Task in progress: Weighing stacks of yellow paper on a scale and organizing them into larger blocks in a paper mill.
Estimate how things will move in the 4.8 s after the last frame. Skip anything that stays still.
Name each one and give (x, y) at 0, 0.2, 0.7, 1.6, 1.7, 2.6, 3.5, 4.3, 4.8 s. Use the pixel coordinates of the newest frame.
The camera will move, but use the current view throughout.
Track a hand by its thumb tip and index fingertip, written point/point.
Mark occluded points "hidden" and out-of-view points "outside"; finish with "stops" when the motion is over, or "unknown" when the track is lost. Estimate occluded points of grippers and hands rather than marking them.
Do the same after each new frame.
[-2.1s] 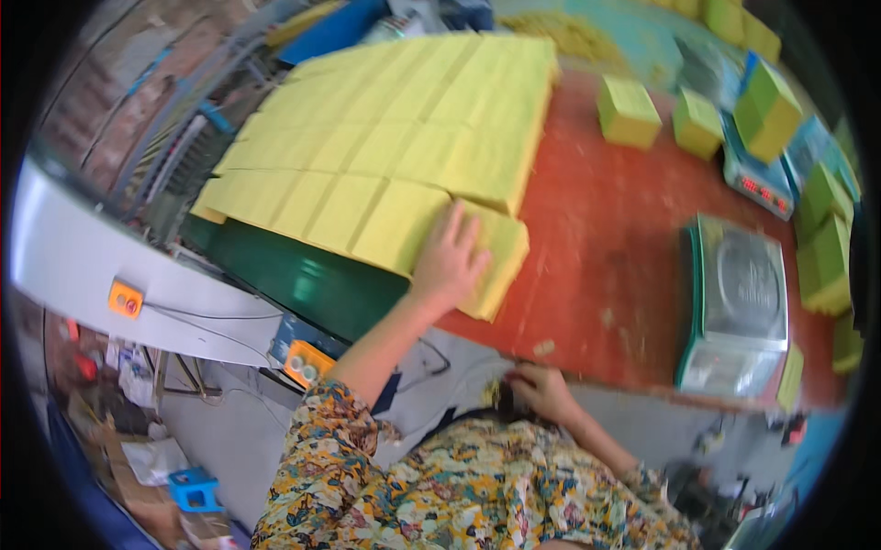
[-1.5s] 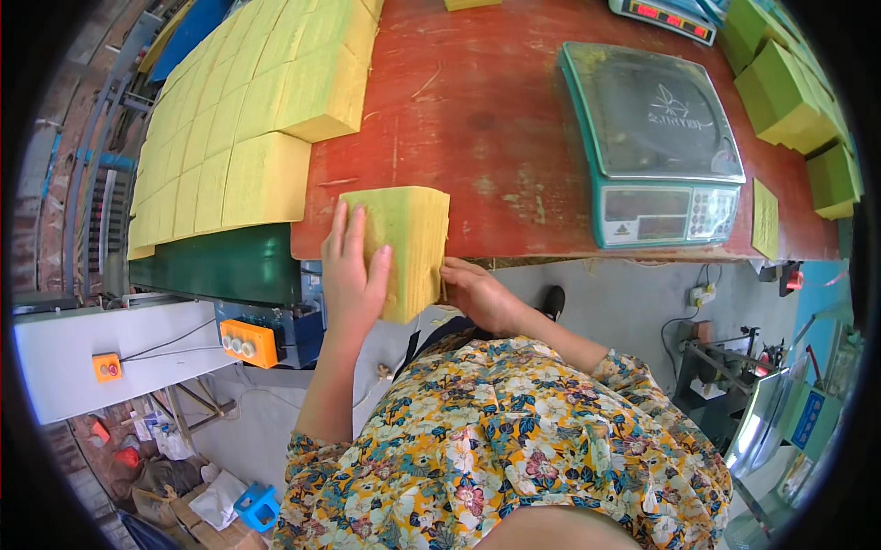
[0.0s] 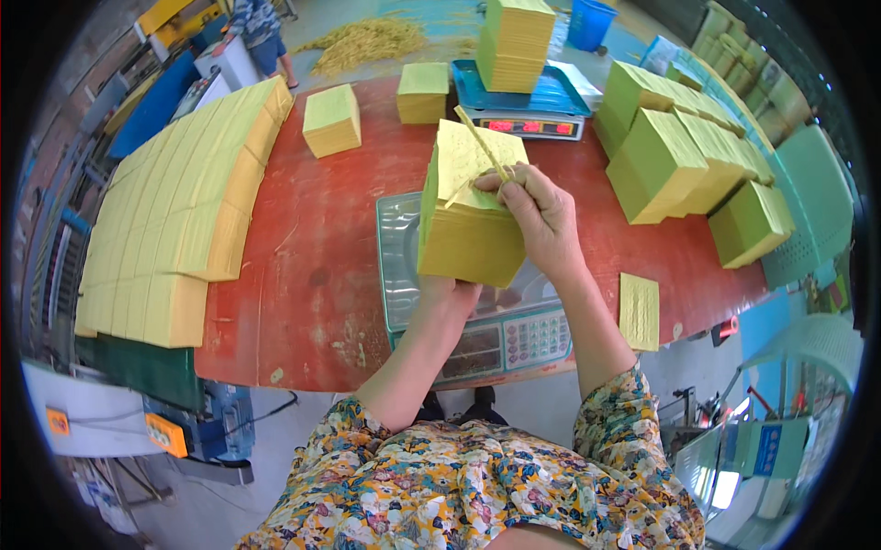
stack of yellow paper: (332, 121) (332, 121) (332, 121) (332, 121) (332, 121) (332, 121) (332, 121) (333, 145) (289, 299)
thin yellow paper scrap strip: (482, 154) (471, 176) (465, 216) hidden hidden hidden hidden hidden hidden
left hand: (446, 218)/(462, 208) (431, 274)/(471, 267) (453, 236)/(437, 220) (467, 369)/(457, 359) (496, 324)/(499, 318) (254, 317)/(266, 316) (231, 249)/(213, 222) (219, 254)/(199, 226) (272, 306)/(257, 276)
right hand: (505, 190)/(494, 187) (499, 203)/(490, 203) (481, 424)/(465, 415) (434, 128)/(444, 123) (426, 159)/(436, 151) (403, 297)/(372, 273) (244, 188)/(243, 178) (323, 121)/(338, 121) (299, 247)/(325, 249)

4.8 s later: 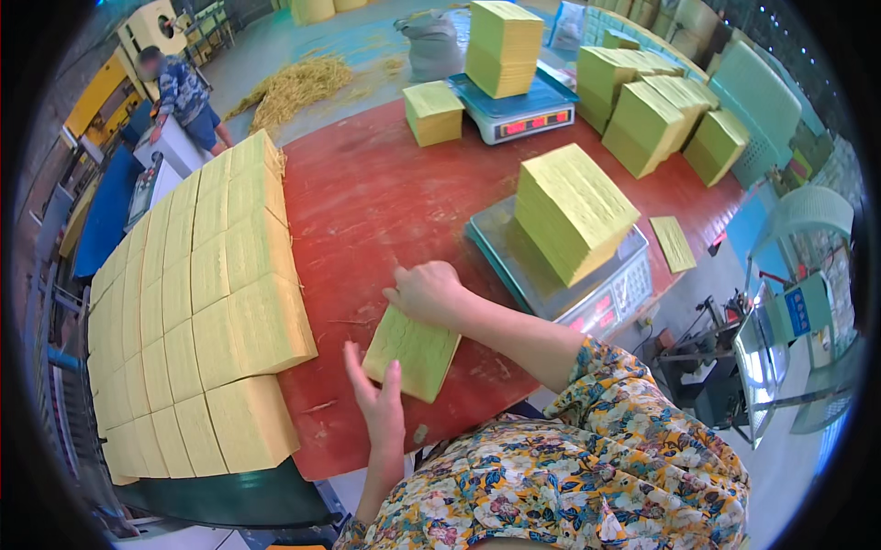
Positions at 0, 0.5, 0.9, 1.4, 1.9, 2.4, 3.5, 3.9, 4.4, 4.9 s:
stack of yellow paper: (413, 349) (449, 416) (457, 421) (452, 430) (424, 397) (452, 392) (443, 408) (436, 386) (413, 369) (431, 362)
left hand: (391, 366)/(351, 343) (371, 434)/(349, 422) (408, 449)/(412, 424) (417, 461)/(417, 437) (378, 442)/(382, 411) (427, 421)/(423, 400) (409, 443)/(403, 423) (394, 433)/(395, 407) (382, 429)/(398, 389) (385, 417)/(404, 375)
right hand: (389, 295)/(410, 288) (468, 394)/(480, 385) (476, 416)/(478, 397) (509, 408)/(502, 403) (585, 398)/(557, 394) (653, 264)/(647, 267) (632, 276)/(628, 272) (638, 262)/(637, 254) (640, 260)/(637, 251) (643, 256)/(636, 248)

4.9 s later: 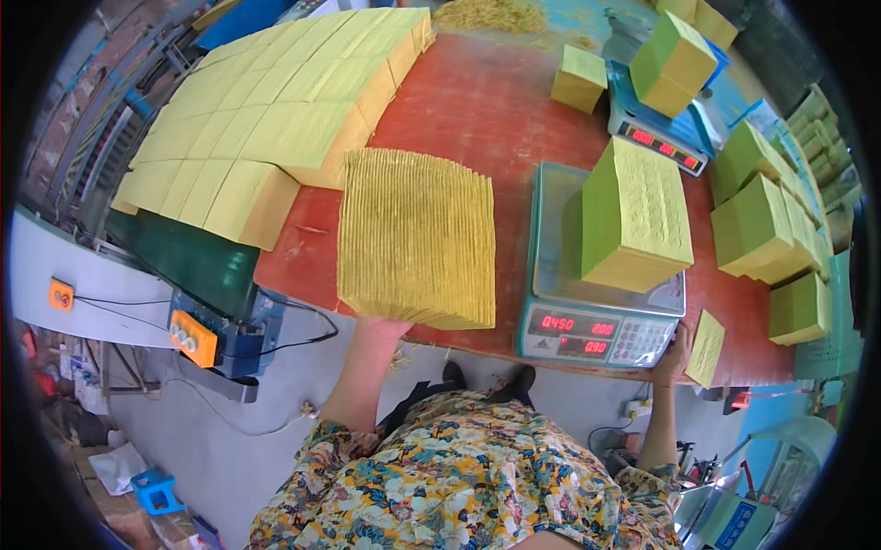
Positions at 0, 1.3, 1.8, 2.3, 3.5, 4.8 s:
stack of yellow paper: (417, 241) (502, 170) (438, 306) (430, 272) (386, 330) (673, 186)
left hand: (350, 267)/(392, 245) (372, 163)/(412, 131) (428, 283)/(445, 247) (348, 212)/(353, 190) (360, 352)/(368, 330) (670, 153)/(639, 157)
right hand: (674, 335)/(674, 322) (740, 249)/(719, 223) (466, 263)/(454, 209) (452, 265)/(460, 254) (439, 316)/(449, 294) (689, 190)/(670, 195)

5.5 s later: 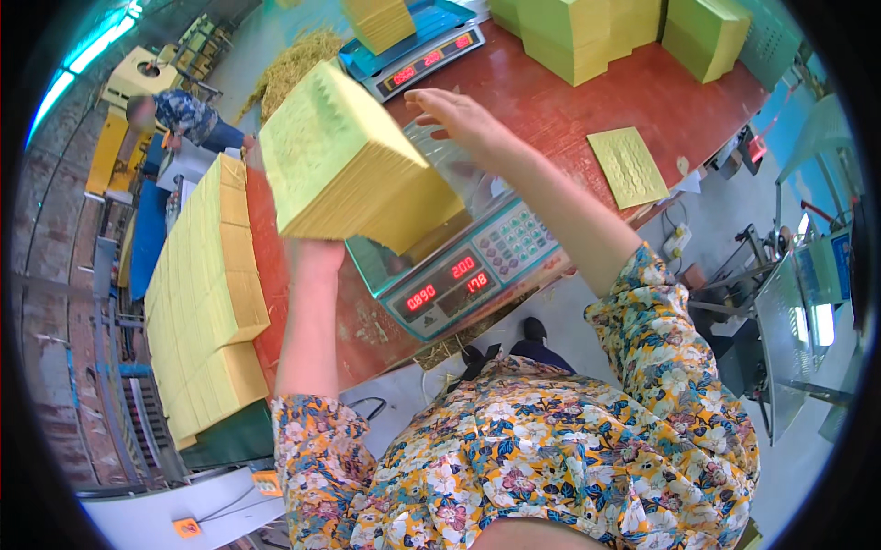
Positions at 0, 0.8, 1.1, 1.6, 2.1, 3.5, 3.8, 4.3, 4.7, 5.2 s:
stack of yellow paper: (337, 154) (302, 179) (300, 174) (307, 169) (307, 169) (307, 169) (307, 169) (282, 198) (287, 204) (271, 215)
left hand: (298, 191)/(309, 175) (281, 212)/(295, 202) (277, 199)/(294, 191) (267, 299)/(278, 284) (301, 386)/(294, 377) (297, 385)/(291, 377) (253, 356)/(243, 341) (230, 191)/(221, 161) (238, 187)/(239, 168) (218, 216)/(230, 198)
right hand: (419, 94)/(407, 97) (400, 99)/(391, 95) (353, 116)/(354, 106) (381, 301)/(362, 304) (343, 376)/(327, 365) (345, 378)/(330, 369) (348, 391)/(340, 383) (401, 275)/(394, 281) (381, 229)/(373, 215) (339, 241)/(344, 213)

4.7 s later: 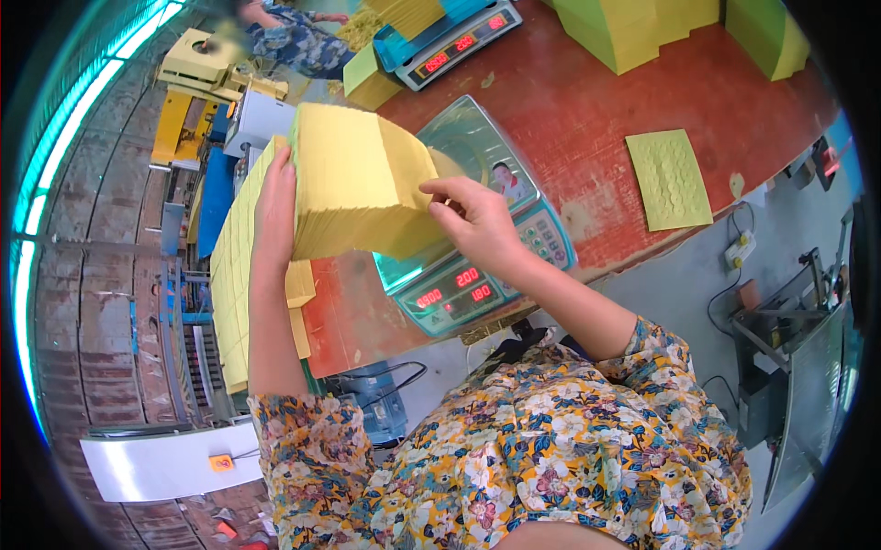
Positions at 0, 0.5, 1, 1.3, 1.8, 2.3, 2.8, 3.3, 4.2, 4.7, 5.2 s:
stack of yellow paper: (341, 179) (326, 189) (320, 188) (318, 187) (314, 191) (309, 192) (307, 196) (307, 201) (321, 196) (322, 201) (313, 210)
left hand: (288, 165)/(291, 145) (270, 192)/(285, 173) (264, 200)/(279, 184) (262, 200)/(277, 189) (260, 206)/(273, 195) (259, 210)/(271, 196) (261, 218)/(274, 200) (268, 223)/(275, 205) unknown
right hand: (435, 206)/(428, 192) (391, 218)/(396, 190) (390, 216)/(394, 187) (393, 214)/(395, 186) (388, 215)/(389, 189) (375, 219)/(374, 185) (367, 221)/(364, 182) (362, 222)/(350, 184) (397, 173)/(383, 162) (387, 186)/(374, 174) (364, 191)/(345, 182)

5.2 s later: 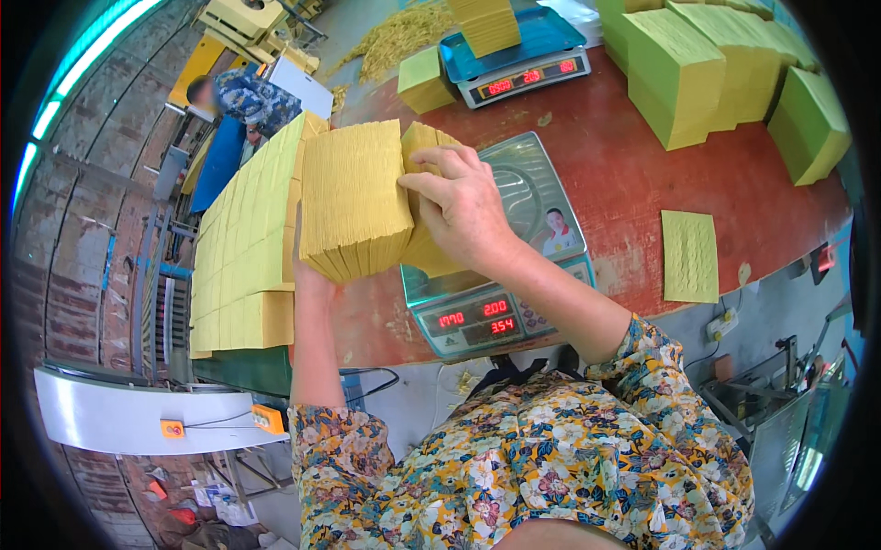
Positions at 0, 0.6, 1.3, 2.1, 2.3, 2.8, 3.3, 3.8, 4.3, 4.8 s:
stack of yellow paper: (354, 199) (340, 225) (416, 335) (435, 353) (431, 351) (458, 146) (450, 134) (446, 141) (448, 137) (490, 124)
left hand: (308, 211)/(319, 196) (315, 261)/(329, 236) (376, 344)/(370, 359) (363, 333)/(403, 323) (375, 352)/(408, 334) (362, 158)/(404, 143) (388, 122)/(418, 130) (385, 132)/(408, 140) (376, 121)/(405, 127) (451, 142)/(476, 132)
right hand: (427, 198)/(412, 183) (362, 229)/(347, 219) (452, 309)/(428, 313) (469, 318)/(450, 329) (469, 306)/(446, 319) (520, 131)/(510, 117) (495, 115)/(489, 122) (492, 129)/(487, 126) (513, 128)/(505, 118) (539, 103)/(525, 103)

